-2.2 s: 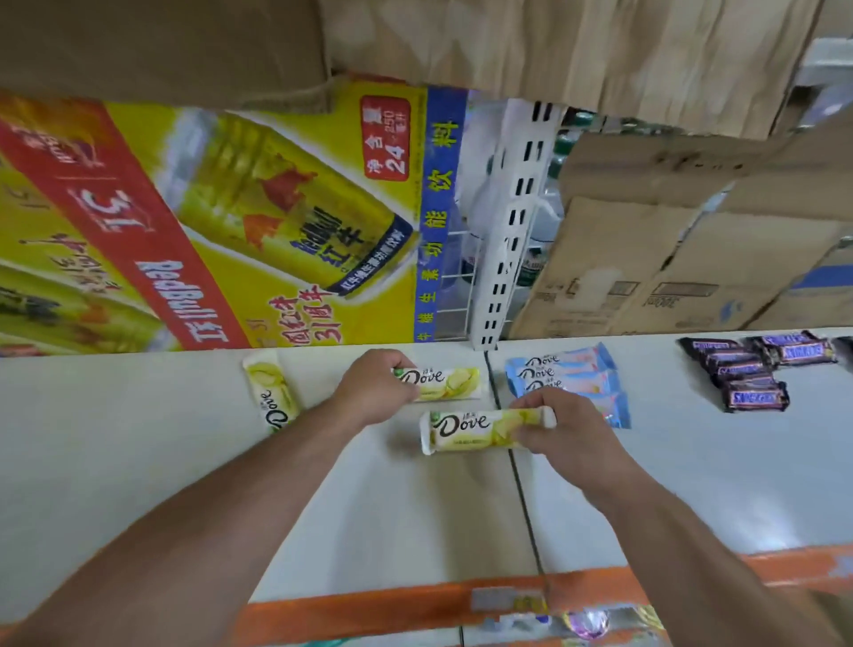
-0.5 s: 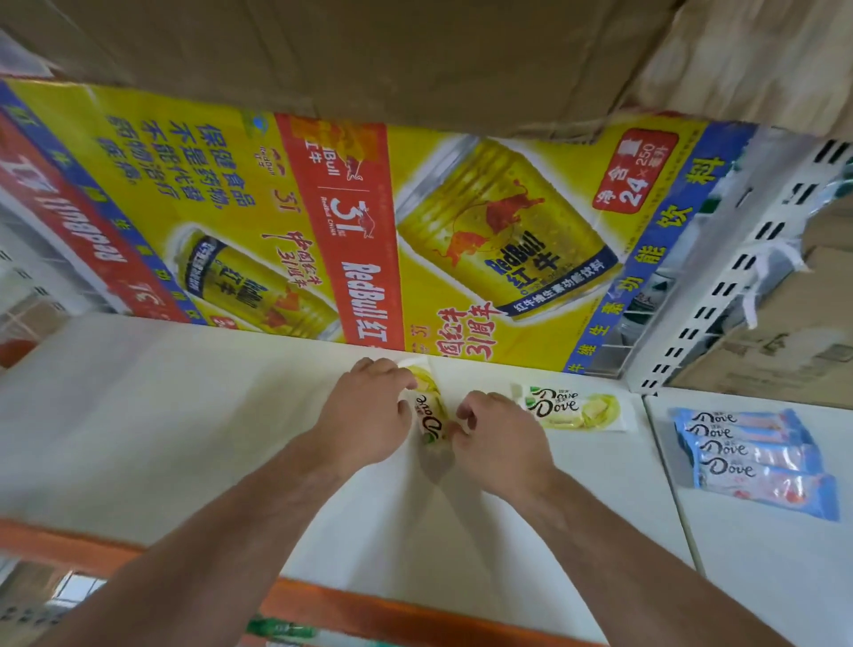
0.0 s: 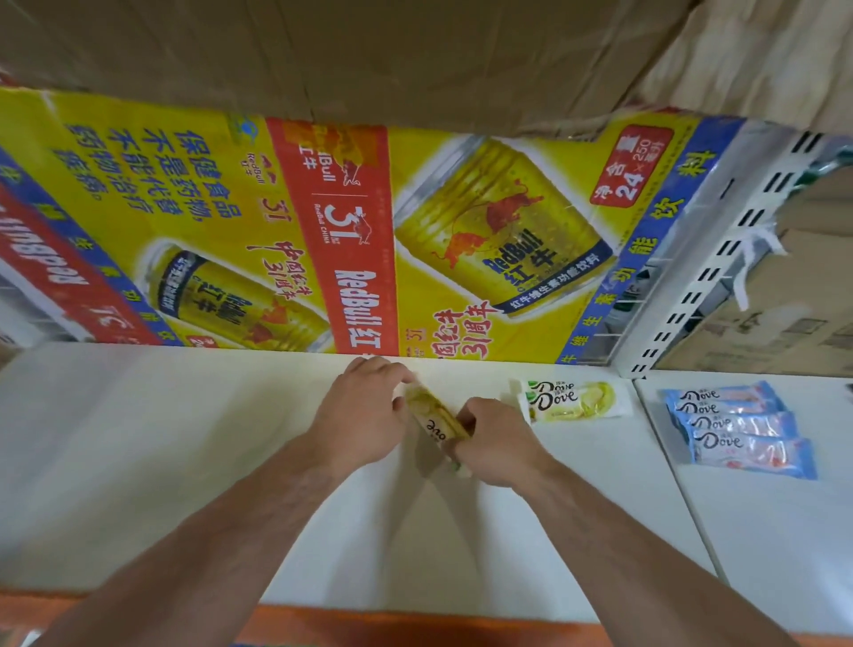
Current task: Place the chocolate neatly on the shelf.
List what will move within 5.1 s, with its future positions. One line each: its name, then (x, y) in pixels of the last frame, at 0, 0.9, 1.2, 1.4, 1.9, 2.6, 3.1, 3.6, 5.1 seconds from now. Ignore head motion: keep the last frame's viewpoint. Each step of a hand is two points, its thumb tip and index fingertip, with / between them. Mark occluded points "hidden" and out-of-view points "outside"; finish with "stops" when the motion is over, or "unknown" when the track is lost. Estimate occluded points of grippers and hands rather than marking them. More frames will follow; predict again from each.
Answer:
yellow Dove chocolate bar: (570, 388) (570, 388) (570, 388) (570, 388) (570, 388) (569, 386) (566, 396) (570, 402) (547, 355)
yellow Dove chocolate bar: (576, 402) (576, 402) (576, 402) (576, 402) (576, 402) (574, 399) (569, 404) (572, 410) (547, 363)
yellow Dove chocolate bar: (437, 424) (563, 431) (575, 427) (571, 412) (577, 416) (565, 416) (561, 416) (568, 419) (549, 373)
left hand: (400, 394)/(414, 373) (518, 436)/(537, 425) (503, 427)/(513, 411) (501, 427)/(509, 411) (545, 433)/(536, 411) (562, 426)/(543, 360) (543, 423)/(539, 392) (537, 414)/(540, 399) (556, 425)/(548, 395)
right hand: (446, 448)/(456, 433) (604, 438)/(611, 428) (616, 440)/(621, 434) (615, 414)/(636, 421) (634, 448)/(643, 453) (612, 433)/(595, 379) (595, 433)/(596, 406) (605, 424)/(600, 410) (584, 423)/(583, 397)

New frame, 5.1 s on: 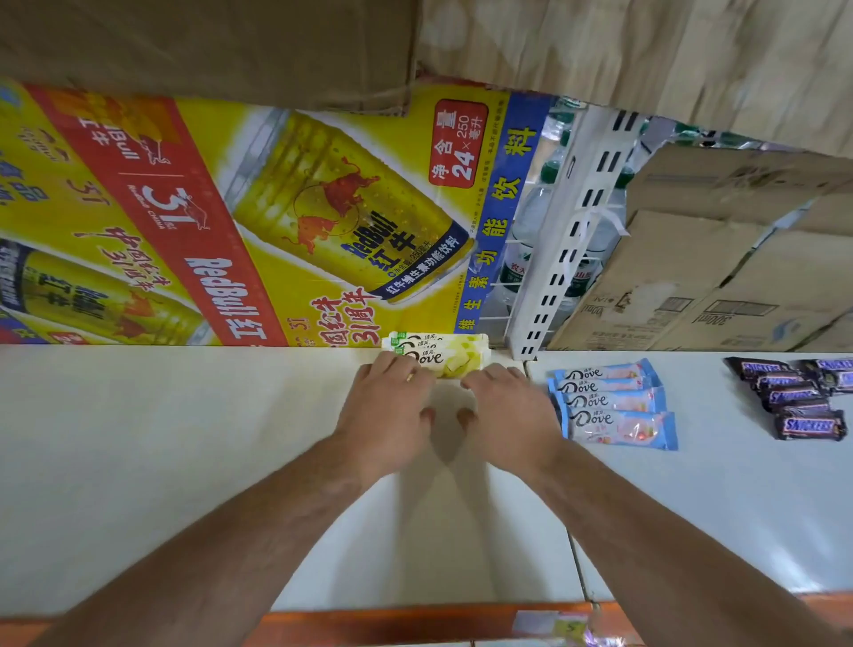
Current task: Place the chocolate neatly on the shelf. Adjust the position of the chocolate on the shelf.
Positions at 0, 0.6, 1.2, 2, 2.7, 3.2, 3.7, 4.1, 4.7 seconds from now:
stack of blue Dove chocolate bars: (612, 404) (612, 404) (596, 403) (609, 398) (610, 408) (611, 407) (614, 408) (617, 409) (609, 380)
left hand: (432, 410)/(428, 380) (502, 428)/(503, 391) (600, 427)/(573, 365) (615, 414)/(605, 377) (597, 436)/(590, 397) (598, 435)/(592, 400) (604, 436)/(599, 397) (603, 433)/(594, 400) (588, 399)/(582, 370)
right hand: (460, 407)/(465, 382) (540, 438)/(533, 415) (645, 426)/(626, 386) (644, 419)/(644, 390) (654, 440)/(647, 404) (648, 440)/(650, 410) (651, 441)/(648, 408) (657, 436)/(651, 407) (655, 402)/(650, 376)

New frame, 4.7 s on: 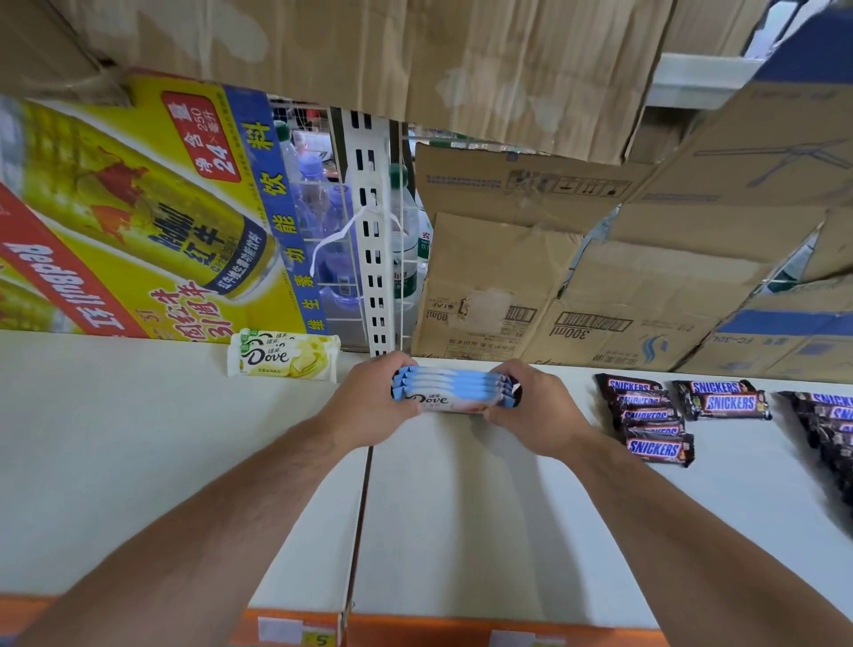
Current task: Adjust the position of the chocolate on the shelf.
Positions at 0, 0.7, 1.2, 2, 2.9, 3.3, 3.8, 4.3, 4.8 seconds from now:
stack of blue Dove chocolate bars: (453, 388) (454, 364) (453, 368) stops
stack of small Snickers bars: (646, 419) (646, 419) (646, 419) (646, 419) (645, 418) (641, 413) (633, 425) (630, 442) (641, 440)
left hand: (419, 406)/(418, 376) (419, 372)/(418, 348) (412, 399)/(426, 374) (508, 445)/(504, 424) (658, 454)/(630, 376) (649, 450)/(626, 361) (638, 456)/(622, 404) (638, 473)/(617, 403) (648, 473)/(626, 412)
right hand: (491, 413)/(490, 386) (470, 378)/(486, 365) (492, 376)/(499, 385) (532, 473)/(534, 442) (667, 461)/(649, 409) (663, 457)/(645, 391) (641, 457)/(636, 400) (641, 474)/(625, 407) (665, 480)/(678, 446)

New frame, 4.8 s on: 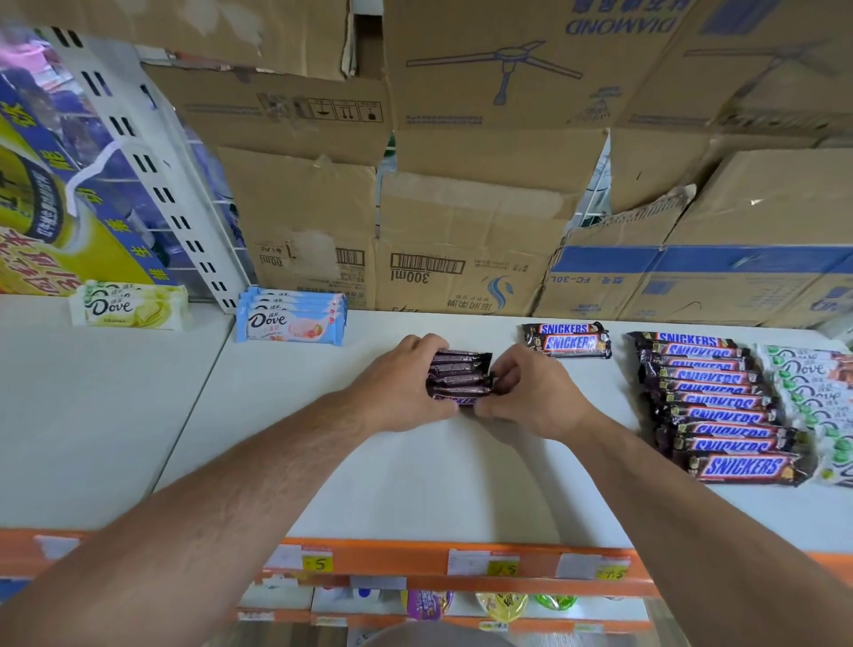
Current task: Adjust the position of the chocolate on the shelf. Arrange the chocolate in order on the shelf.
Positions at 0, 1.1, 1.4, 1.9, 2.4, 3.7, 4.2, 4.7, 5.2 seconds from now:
stack of small Snickers bars: (460, 376) (452, 378) (450, 365) (440, 324) stops
left hand: (458, 406)/(450, 350) (441, 412)/(436, 358) (440, 394)/(434, 347) (434, 351)/(432, 309) (433, 342)/(413, 299) (414, 350)/(412, 318) (476, 388)/(478, 367) (537, 380)/(530, 357) (551, 344)/(542, 320)
right hand: (473, 411)/(493, 381) (461, 409)/(480, 363) (458, 394)/(472, 348) (448, 350)/(461, 310) (448, 340)/(468, 307) (461, 338)/(479, 328) (503, 388)/(510, 367) (558, 362)/(561, 346) (581, 349)/(577, 334)

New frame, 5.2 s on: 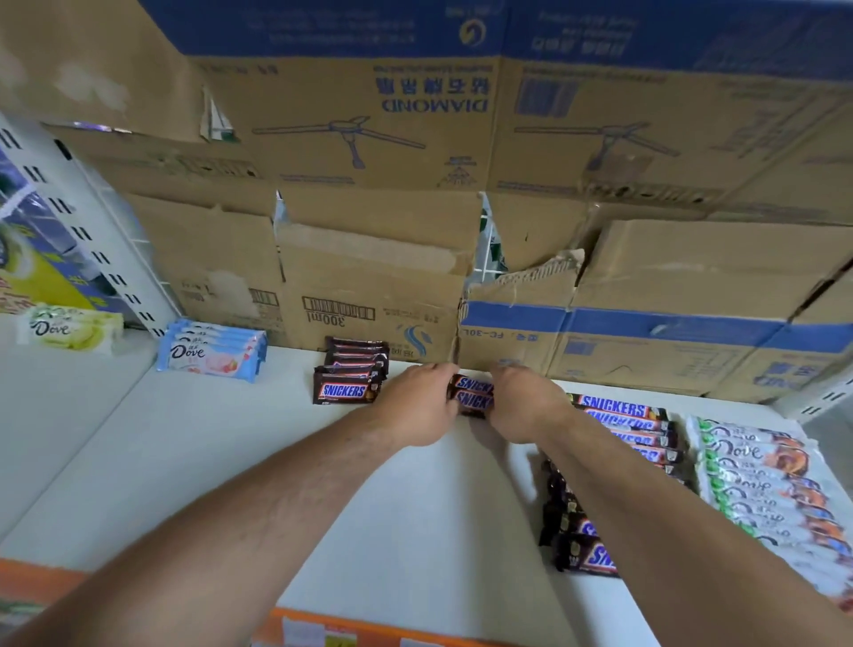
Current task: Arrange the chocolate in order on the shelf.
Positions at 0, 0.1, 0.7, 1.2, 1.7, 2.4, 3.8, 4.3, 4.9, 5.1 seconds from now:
pair of Snickers bars: (475, 394) (474, 396) (463, 405) (457, 373) stops
left hand: (456, 399)/(455, 373) (459, 402)/(459, 367) (442, 405)/(444, 387) (436, 373)/(434, 359) (432, 380)/(431, 364) (351, 382)/(334, 351) (309, 377)/(318, 364) (314, 376)/(318, 365) (388, 431)/(404, 412) (442, 442)/(464, 412)
right hand: (489, 407)/(492, 390) (484, 410)/(494, 391) (476, 411)/(477, 395) (473, 376)/(474, 364) (482, 375)/(491, 363) (401, 399)/(412, 405) (370, 387)/(375, 393) (368, 387)/(372, 390) (414, 461)/(430, 437) (459, 473)/(472, 439)

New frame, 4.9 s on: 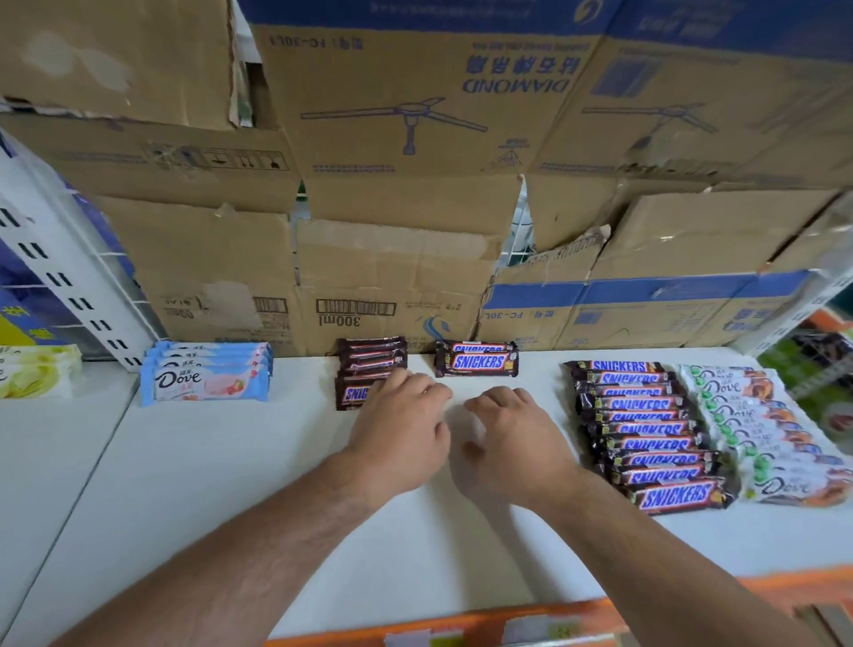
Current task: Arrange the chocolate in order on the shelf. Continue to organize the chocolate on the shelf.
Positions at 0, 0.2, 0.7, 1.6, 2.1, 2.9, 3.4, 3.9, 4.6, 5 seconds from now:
row of long Snickers bars: (642, 431) (642, 431) (616, 432) (609, 438) (596, 434) (572, 425) (586, 429) (587, 428) (580, 431) (576, 428)
left hand: (438, 426)/(445, 404) (494, 427)/(505, 394) (646, 451)/(623, 409) (686, 500)/(662, 426) (671, 496)/(639, 442) (628, 480)/(622, 352) (634, 485)/(619, 361) (629, 488)/(620, 368) (612, 496)/(628, 373) (609, 488)/(617, 372)
right hand: (467, 450)/(470, 425) (520, 452)/(515, 418) (641, 437)/(618, 412) (626, 399)/(623, 381) (628, 407)/(599, 385) (641, 487)/(584, 376) (668, 353)/(634, 367) (663, 359)/(630, 374) (658, 496)/(620, 364) (651, 493)/(621, 364)

